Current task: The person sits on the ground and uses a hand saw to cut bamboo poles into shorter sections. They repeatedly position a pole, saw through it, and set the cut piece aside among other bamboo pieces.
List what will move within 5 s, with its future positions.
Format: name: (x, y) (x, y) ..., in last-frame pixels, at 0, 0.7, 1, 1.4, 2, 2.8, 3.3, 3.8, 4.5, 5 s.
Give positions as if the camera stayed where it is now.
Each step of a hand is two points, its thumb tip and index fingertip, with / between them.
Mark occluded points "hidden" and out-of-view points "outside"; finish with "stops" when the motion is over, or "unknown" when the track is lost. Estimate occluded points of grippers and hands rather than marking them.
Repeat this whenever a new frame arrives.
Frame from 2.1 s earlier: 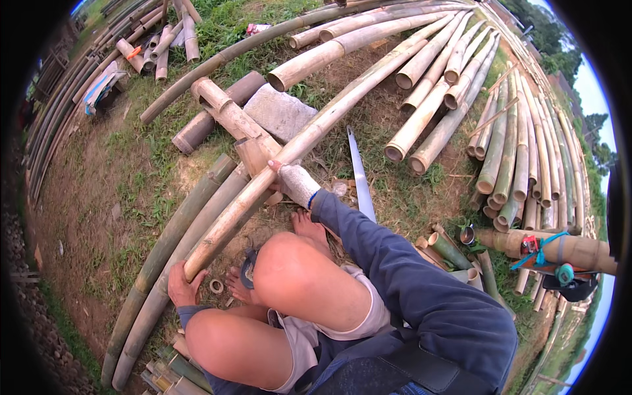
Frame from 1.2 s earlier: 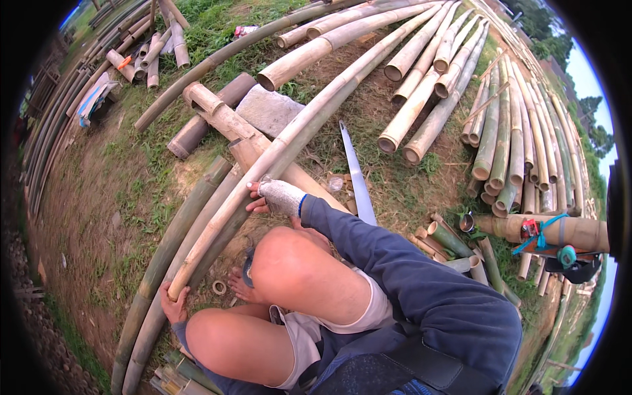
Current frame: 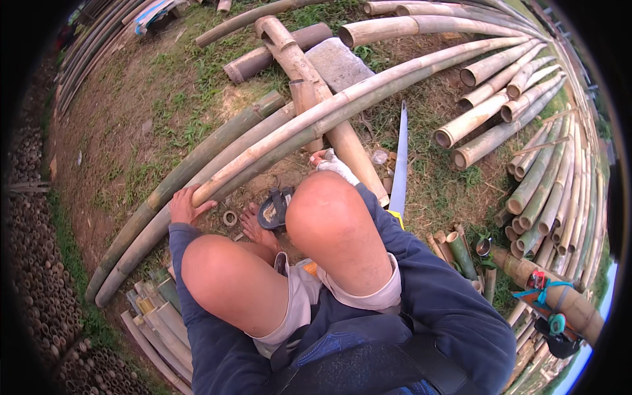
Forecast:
thin pale bamboo pole: (316, 115) (296, 127) (313, 118) (344, 105) (312, 135) (222, 206) (179, 226) (216, 205) (184, 226) (256, 171)
long thick yellow-green bamboo pole: (316, 131) (316, 131) (321, 134) (345, 123) (310, 151) (324, 142) (276, 161) (304, 153) (299, 145) (303, 144)
short tan bamboo piece: (304, 97) (304, 97) (304, 97) (304, 97) (304, 97) (304, 97) (304, 97) (304, 97) (301, 108) (294, 120)
left hand: (214, 205)/(198, 186) (234, 198)/(217, 170) (271, 178)/(262, 136) (277, 175)/(269, 139) (179, 261)/(170, 233) (267, 192)/(261, 159) (182, 245)/(175, 214) (219, 226)/(210, 185) (259, 188)/(252, 152) (253, 193)/(250, 159)
right hand: (311, 158)/(314, 159) (320, 161)/(322, 159) (316, 168)/(320, 167) (330, 143)/(330, 143) (388, 90)/(386, 102) (387, 76)/(373, 88) (304, 107)/(298, 120) (248, 169)/(249, 178) (312, 158)/(328, 143) (307, 161)/(310, 150)

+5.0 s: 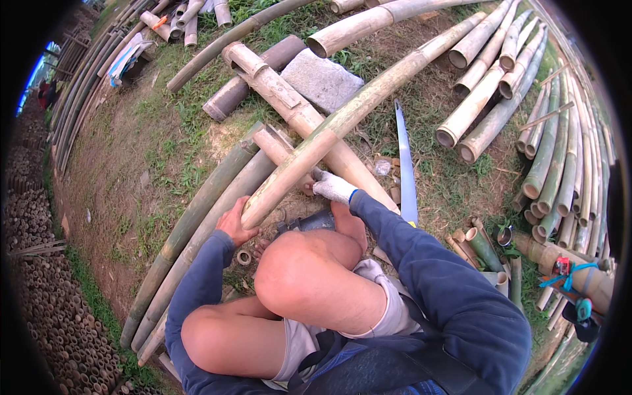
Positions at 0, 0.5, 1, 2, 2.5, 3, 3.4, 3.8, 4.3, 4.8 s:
thin pale bamboo pole: (257, 209) (218, 232) (231, 221) (209, 270) (204, 269) (203, 265) (204, 255) (203, 258) (196, 260) (164, 253)
long thick yellow-green bamboo pole: (301, 164) (278, 164) (285, 161) (292, 157) (295, 149) (289, 154) (288, 156) (288, 154) (275, 167) (275, 166)
short tan bamboo piece: (281, 153) (352, 184) (431, 228) (415, 208) stops
hand saw with yellow and black handle: (408, 183) (408, 183) (408, 183) (411, 190) (402, 182) (333, 156) (357, 184) (361, 195) (317, 152) (317, 151)
left hand: (258, 231)/(248, 198) (228, 246)/(215, 214) (243, 236)/(232, 201) (298, 178)/(275, 150) (295, 173)/(273, 150) (293, 174)/(272, 152) (292, 174)/(272, 153) (292, 174)/(272, 152) (267, 159)/(243, 139) (298, 167)/(277, 144)
right hand: (307, 187)/(309, 173) (386, 204)/(387, 199) (443, 257)/(445, 255) (397, 267)/(408, 249) (431, 272)/(436, 257) (373, 209)/(373, 186) (401, 230)/(399, 204) (400, 241)/(398, 215) (352, 189)/(350, 165) (352, 190)/(350, 165)

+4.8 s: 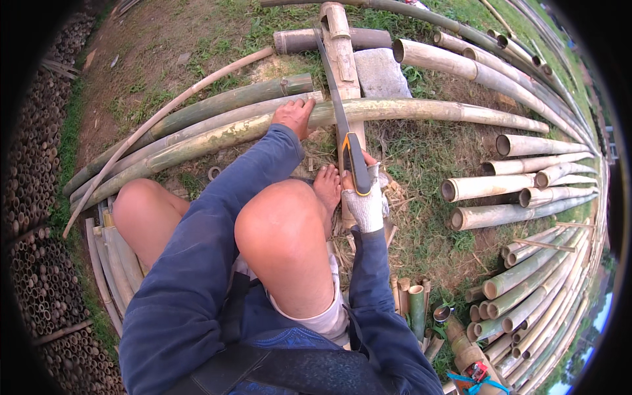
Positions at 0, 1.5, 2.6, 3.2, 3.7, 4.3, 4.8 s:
hand saw with yellow and black handle: (341, 118) (347, 161) (344, 132) (350, 159) (350, 172) (347, 157) (359, 161)
right hand: (345, 173)/(358, 153) (350, 229)/(363, 207) (347, 189)/(360, 169) (356, 225)/(371, 203) (355, 235)/(369, 213) (352, 222)/(365, 201) (370, 264)/(384, 247)

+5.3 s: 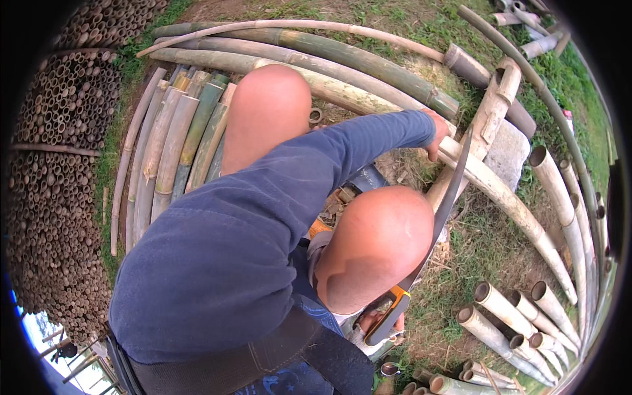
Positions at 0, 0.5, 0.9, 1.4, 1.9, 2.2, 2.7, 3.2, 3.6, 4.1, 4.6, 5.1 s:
long thick yellow-green bamboo pole: (430, 138) (421, 134) (424, 133) (427, 138) (427, 139) (424, 140) (427, 139) (429, 141) (435, 151) stops
hand saw with yellow and black handle: (440, 217) (436, 228) (460, 177) (448, 181) (447, 180) (461, 178) (440, 181) (442, 170) stops
flat grey stone block: (507, 155) (507, 155) (507, 155) (507, 155) (507, 155) (507, 155) (507, 155) (507, 155) (503, 160) (498, 170) stops
left hand: (430, 160)/(442, 136) (426, 156)/(437, 135) (426, 157)/(440, 131) (424, 160)/(440, 132) (425, 160)/(440, 132) (424, 161)/(440, 133) (428, 160)/(460, 131) (427, 164)/(459, 130) (426, 166)/(458, 132) (422, 165)/(451, 133) stops
right hand: (382, 305)/(402, 301) (387, 282)/(411, 273) (424, 224)/(448, 216) (407, 227)/(426, 221) (402, 228)/(425, 221) (419, 226)/(444, 219) (398, 230)/(422, 228) (421, 250)/(440, 238) (498, 195)/(505, 200) (479, 202)/(483, 204) (487, 207)/(488, 199) (471, 206)/(476, 199)

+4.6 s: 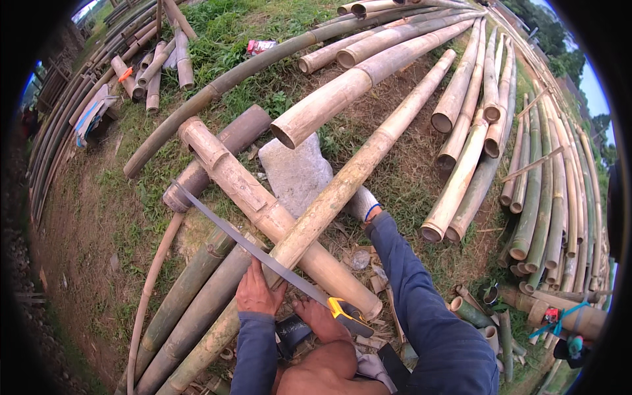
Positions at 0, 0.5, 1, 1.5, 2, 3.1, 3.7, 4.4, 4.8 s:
long thick yellow-green bamboo pole: (267, 276) (269, 273) (270, 271) (268, 273) (267, 275) (255, 293) (260, 304) (258, 314) (255, 309)
flat grey stone block: (299, 176) (299, 176) (301, 174) (333, 200) (375, 236) (382, 238) stops
thick notched bamboo log: (276, 222) (276, 222) (276, 222) (276, 222) (276, 222) (333, 253) (314, 268) (296, 235) (296, 235)
left hand: (284, 283)/(253, 254) (282, 283)/(252, 254) (283, 281)/(254, 254) (283, 280)/(253, 248) (283, 279)/(258, 247) (274, 302)/(255, 271) (276, 311)/(261, 281) (277, 318)/(259, 288) (274, 313)/(257, 288)
right hand: (340, 186)/(332, 182) (337, 208)/(330, 199) (328, 206)/(325, 194) (365, 209)/(361, 203) (384, 283)/(399, 261) (396, 320)/(398, 295) (332, 278)/(319, 264) (260, 263)/(259, 243) (247, 248)/(252, 227)

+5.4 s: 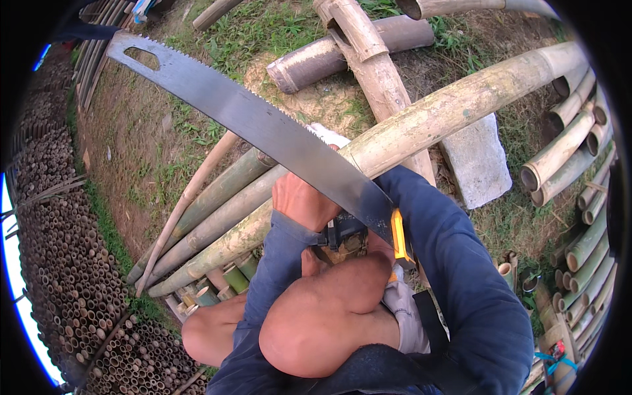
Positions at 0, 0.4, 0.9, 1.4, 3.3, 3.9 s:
long thick yellow-green bamboo pole: (331, 173) (339, 163) (332, 162) (342, 142) hidden hidden
short tan bamboo piece: (459, 250) (459, 250) (459, 250) (459, 250) (459, 250) (462, 217)
thick notched bamboo log: (395, 114) (407, 145) (423, 162) (425, 168) (423, 176) (423, 176)
short dark brown bamboo log: (348, 49) (348, 49) (364, 80) (379, 96) stops
left hand: (343, 185)/(333, 150) (346, 188)/(334, 156) (343, 191)/(328, 163) (360, 162)/(348, 125) unknown
right hand: (326, 141)/(328, 124) (423, 217)/(440, 191) (442, 225)/(448, 189) (444, 237)/(454, 211) (473, 245)/(479, 238) (460, 218)/(469, 207)

